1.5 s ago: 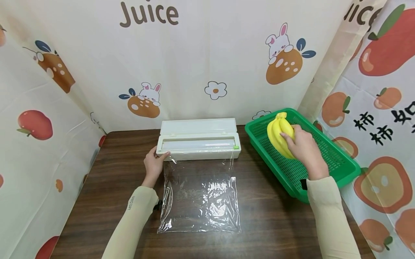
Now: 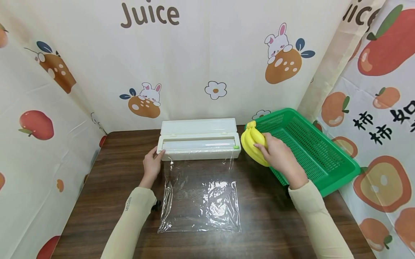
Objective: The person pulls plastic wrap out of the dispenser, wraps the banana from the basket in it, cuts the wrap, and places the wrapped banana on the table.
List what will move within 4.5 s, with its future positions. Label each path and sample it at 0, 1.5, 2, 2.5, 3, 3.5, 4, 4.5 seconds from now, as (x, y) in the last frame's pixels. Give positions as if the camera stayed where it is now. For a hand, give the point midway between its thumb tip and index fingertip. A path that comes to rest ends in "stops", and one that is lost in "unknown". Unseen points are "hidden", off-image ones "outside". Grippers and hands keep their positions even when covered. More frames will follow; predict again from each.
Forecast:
yellow banana bunch: (255, 145) (221, 166) (211, 172) (203, 180) (195, 186) (193, 191) (193, 195) (193, 197)
right hand: (260, 142) (224, 167) (213, 175) (205, 181) (197, 188) (194, 194) (192, 195) (191, 197)

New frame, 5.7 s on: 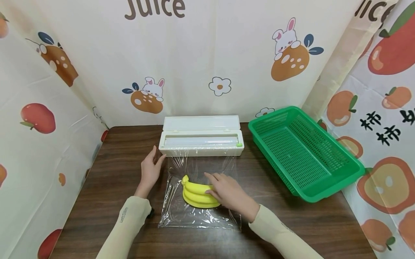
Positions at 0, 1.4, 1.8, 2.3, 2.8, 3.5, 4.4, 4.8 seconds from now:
clear plastic wrap sheet: (200, 194) (200, 194) (202, 194) (202, 193) (202, 191) (203, 185) (203, 182) (203, 180)
left hand: (158, 151) (171, 200) (174, 220) (172, 226) (172, 220) (172, 203) (182, 185) (183, 184)
right hand: (205, 184) (234, 213) (232, 223) (235, 229) (234, 224) (235, 202) (230, 194) (226, 192)

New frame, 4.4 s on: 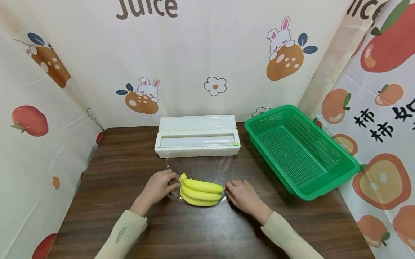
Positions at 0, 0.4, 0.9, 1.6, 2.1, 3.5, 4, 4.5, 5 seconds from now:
left hand: (178, 186) (180, 184) (180, 187) (178, 182) (184, 177) (201, 190) (200, 195) (200, 192) (200, 188)
right hand: (227, 193) (223, 192) (223, 192) (220, 190) (221, 191) (223, 191) (232, 192) (226, 185) (225, 184)

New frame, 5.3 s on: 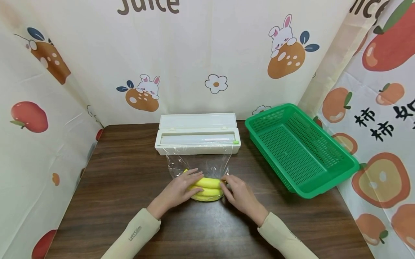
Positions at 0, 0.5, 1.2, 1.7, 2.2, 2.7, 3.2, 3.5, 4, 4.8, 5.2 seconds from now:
yellow banana bunch: (205, 188) (205, 188) (206, 185) (204, 181) (204, 179) (203, 173) (201, 170) (202, 168) (202, 164) stops
clear plastic wrap sheet: (203, 175) (203, 175) (203, 172) (202, 170) (204, 169) (203, 167) (201, 165) (202, 165) (202, 161) stops
left hand: (203, 185) (202, 188) (203, 182) (205, 172) (206, 166) (203, 154) (194, 165) (194, 170) (194, 165) (193, 165) (191, 159)
right hand: (220, 185) (218, 188) (219, 186) (219, 181) (212, 180) (206, 179) (207, 176) (207, 173) (209, 166) (208, 161) (208, 162)

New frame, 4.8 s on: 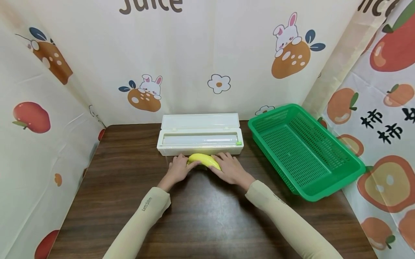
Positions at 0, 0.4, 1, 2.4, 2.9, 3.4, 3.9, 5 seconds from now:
yellow banana bunch: (204, 160) (204, 162) (208, 165) (213, 166) stops
clear plastic wrap sheet: (204, 159) (204, 161) (208, 162) (214, 164) stops
left hand: (195, 165) (194, 160) (198, 153) (233, 141) (238, 145) stops
right hand: (210, 162) (210, 163) (222, 158) (238, 142) stops

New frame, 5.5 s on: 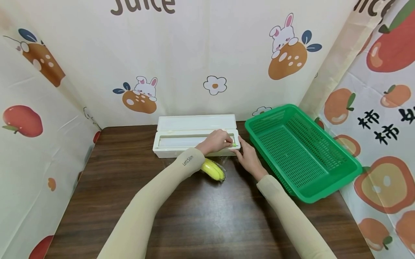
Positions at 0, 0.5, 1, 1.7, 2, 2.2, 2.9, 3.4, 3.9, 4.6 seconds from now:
small green cutter slider: (234, 145) (234, 144) (234, 145) (233, 144) (229, 144) (229, 144) (228, 144) (227, 144) stops
left hand: (233, 145) (233, 145) (235, 147) (232, 146) (229, 146) (229, 146) (228, 147) (226, 147) stops

